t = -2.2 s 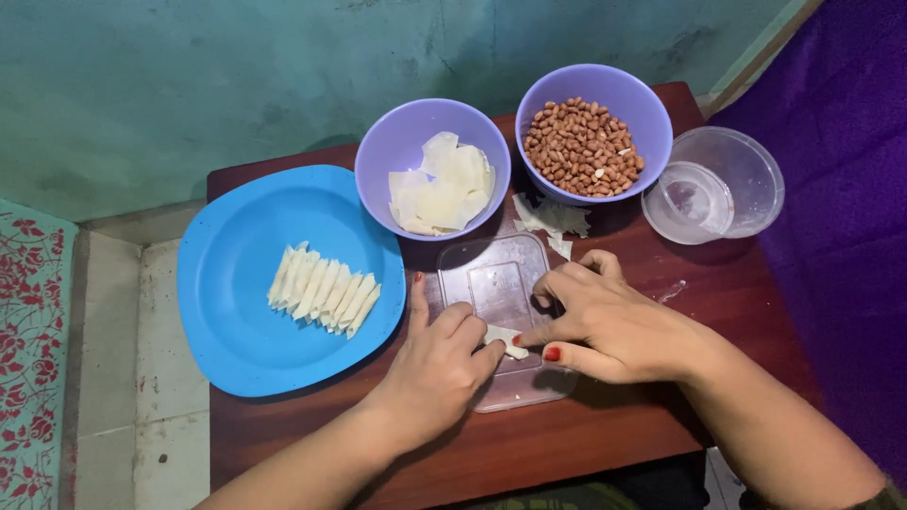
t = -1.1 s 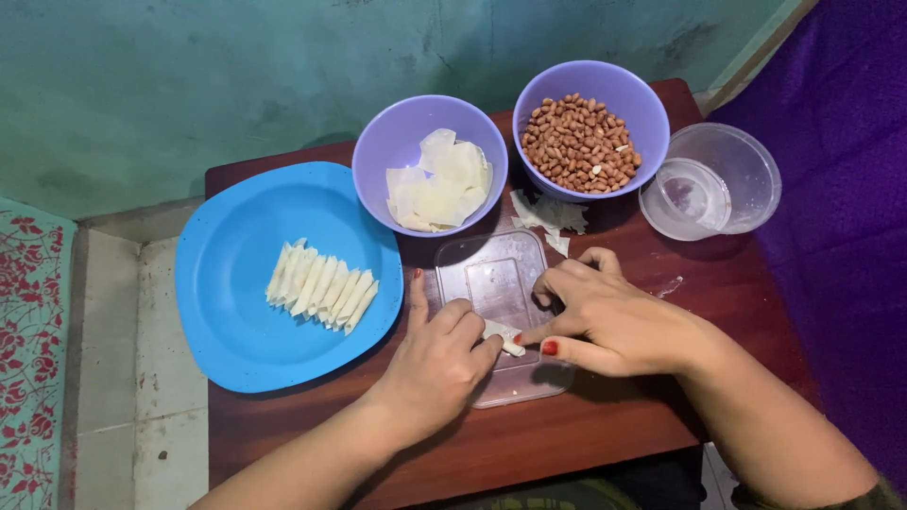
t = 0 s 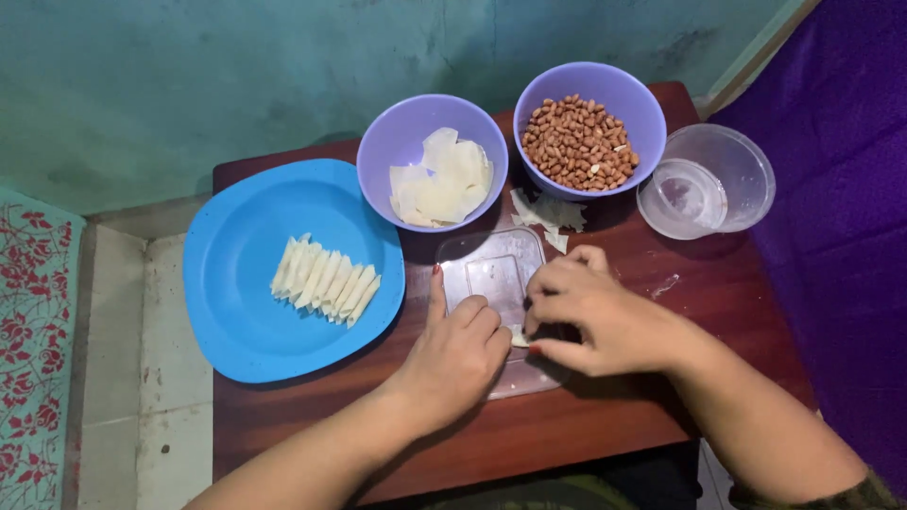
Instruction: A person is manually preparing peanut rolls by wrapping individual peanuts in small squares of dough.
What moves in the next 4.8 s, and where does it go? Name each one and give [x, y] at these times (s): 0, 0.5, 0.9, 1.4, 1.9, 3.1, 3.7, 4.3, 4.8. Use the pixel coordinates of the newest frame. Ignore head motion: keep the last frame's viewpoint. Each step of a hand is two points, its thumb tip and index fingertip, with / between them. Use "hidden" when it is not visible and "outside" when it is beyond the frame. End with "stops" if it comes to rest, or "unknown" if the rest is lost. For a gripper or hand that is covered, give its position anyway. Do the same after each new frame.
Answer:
small dough wrapper roll: [516, 337] [514, 337] [510, 333] [508, 333] [508, 330] [506, 307] [507, 290] [520, 283] [519, 283]
left hand: [502, 343]/[500, 339] [511, 338]/[501, 338] [506, 339]/[500, 336] [507, 334]/[498, 334] [507, 334]/[495, 330] [502, 299]/[506, 306] [515, 310]/[511, 281] [506, 299]/[505, 284] [502, 302]/[505, 288]
right hand: [545, 347]/[539, 336] [526, 342]/[534, 338] [524, 338]/[531, 334] [521, 338]/[529, 332] [518, 334]/[528, 333] [510, 327]/[491, 289] [521, 286]/[521, 285] [523, 294]/[512, 278] [528, 294]/[513, 258]

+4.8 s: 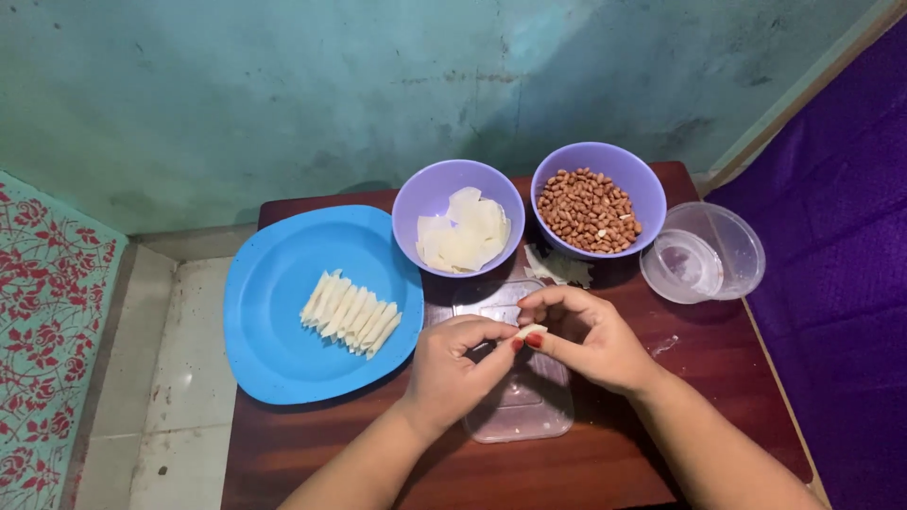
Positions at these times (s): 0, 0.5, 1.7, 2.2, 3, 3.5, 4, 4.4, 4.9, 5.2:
small dough wrapper roll: [527, 331] [526, 332] [524, 337] [522, 332] [525, 334] [510, 342] [476, 337] hidden hidden hidden
left hand: [511, 347]/[514, 335] [511, 345]/[514, 330] [513, 342]/[514, 301] [510, 336]/[510, 298] [509, 340]/[512, 302] [514, 344]/[504, 289] [480, 341]/[487, 274] [301, 306]/[291, 263] [323, 314]/[330, 287] [326, 312]/[338, 293]
right hand: [534, 342]/[523, 308] [533, 347]/[519, 302] [527, 345]/[521, 308] [538, 317]/[526, 282] [527, 338]/[521, 294] [531, 342]/[523, 297] [521, 344]/[513, 289] [515, 345]/[504, 304] [509, 350]/[500, 321] [508, 348]/[498, 324]

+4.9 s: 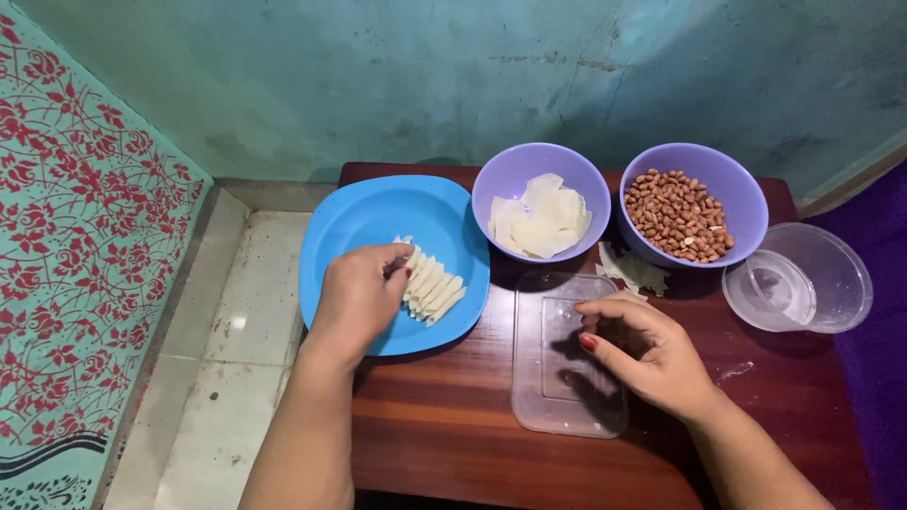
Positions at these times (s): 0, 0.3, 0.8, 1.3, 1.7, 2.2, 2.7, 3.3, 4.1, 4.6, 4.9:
small dough wrapper roll: hidden hidden [410, 273] hidden hidden hidden hidden [414, 265] [411, 259] [569, 356] [578, 361]
left hand: [401, 272]/[411, 248] [406, 270]/[419, 255] [410, 270]/[423, 255] [412, 273]/[423, 263] [408, 271]/[426, 262] [408, 271]/[425, 262] [408, 268]/[423, 261] [422, 274]/[424, 252] [403, 267]/[415, 245] [556, 354]/[575, 337] [578, 375]/[580, 344]
right hand: [583, 342]/[579, 311] [583, 339]/[577, 314] [581, 342]/[574, 319] [579, 345]/[573, 324] [579, 345]/[572, 324] [581, 346]/[573, 327] [582, 343]/[574, 325] [582, 343]/[574, 324] [584, 341]/[576, 324] [588, 328]/[583, 312] [612, 347]/[592, 332]

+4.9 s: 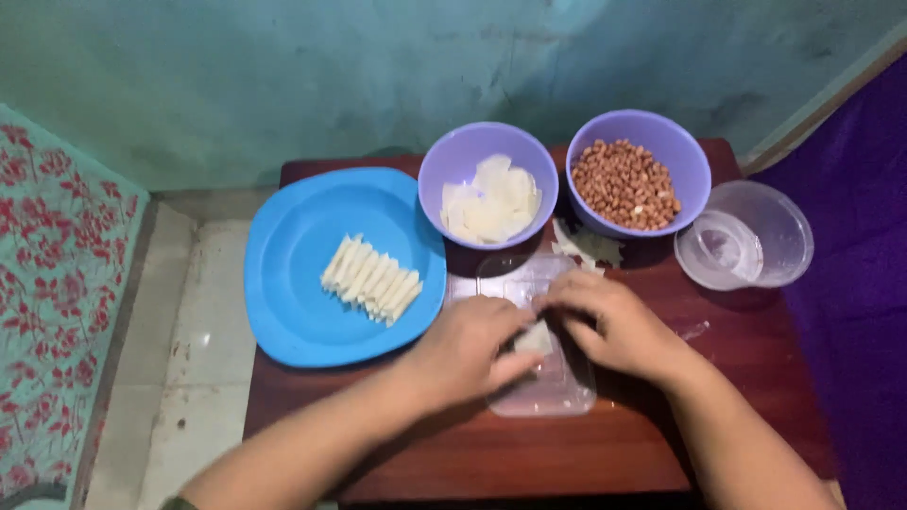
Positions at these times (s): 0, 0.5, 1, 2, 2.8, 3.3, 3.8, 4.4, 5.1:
small dough wrapper roll: [533, 340] [532, 334] [529, 321] [532, 323] [528, 316] [530, 318] [530, 315] [536, 316] [537, 318]
left hand: [533, 354]/[532, 324] [517, 341]/[535, 317] [517, 322]/[525, 316] [527, 332]/[530, 322] [533, 341]/[527, 334] [527, 339]/[523, 335] [533, 339]/[528, 335] stops
right hand: [565, 322]/[544, 309] [544, 331]/[556, 331] [547, 363]/[547, 354] [551, 344]/[551, 341] [553, 353]/[547, 346] [547, 350]/[551, 343] [552, 343]/[554, 344] stops

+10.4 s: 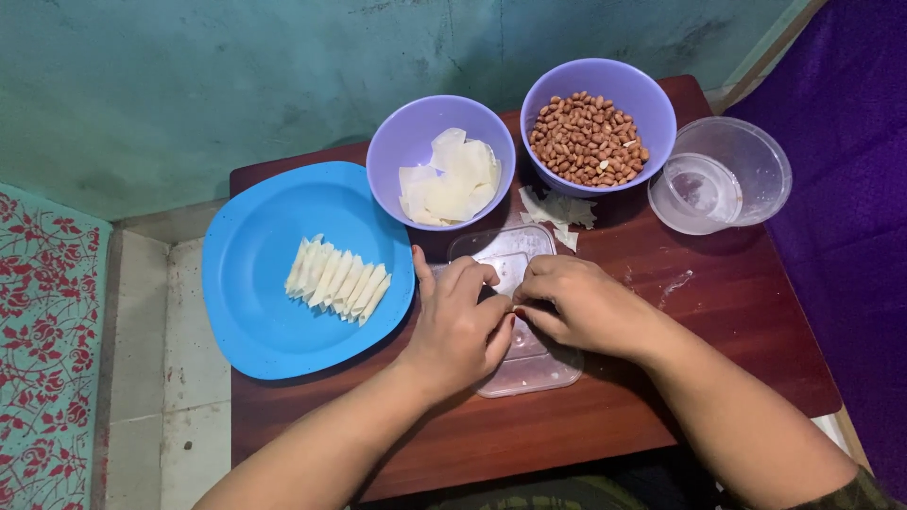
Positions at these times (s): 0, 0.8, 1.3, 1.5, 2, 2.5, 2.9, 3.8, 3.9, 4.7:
right hand: [527, 315]/[530, 308] [537, 304]/[524, 296] [529, 307]/[521, 300] [530, 314]/[520, 296] [512, 320]/[522, 298] [516, 324]/[505, 289] [523, 325]/[502, 283] [537, 330]/[509, 272] [537, 333]/[508, 276] [531, 338]/[505, 286]

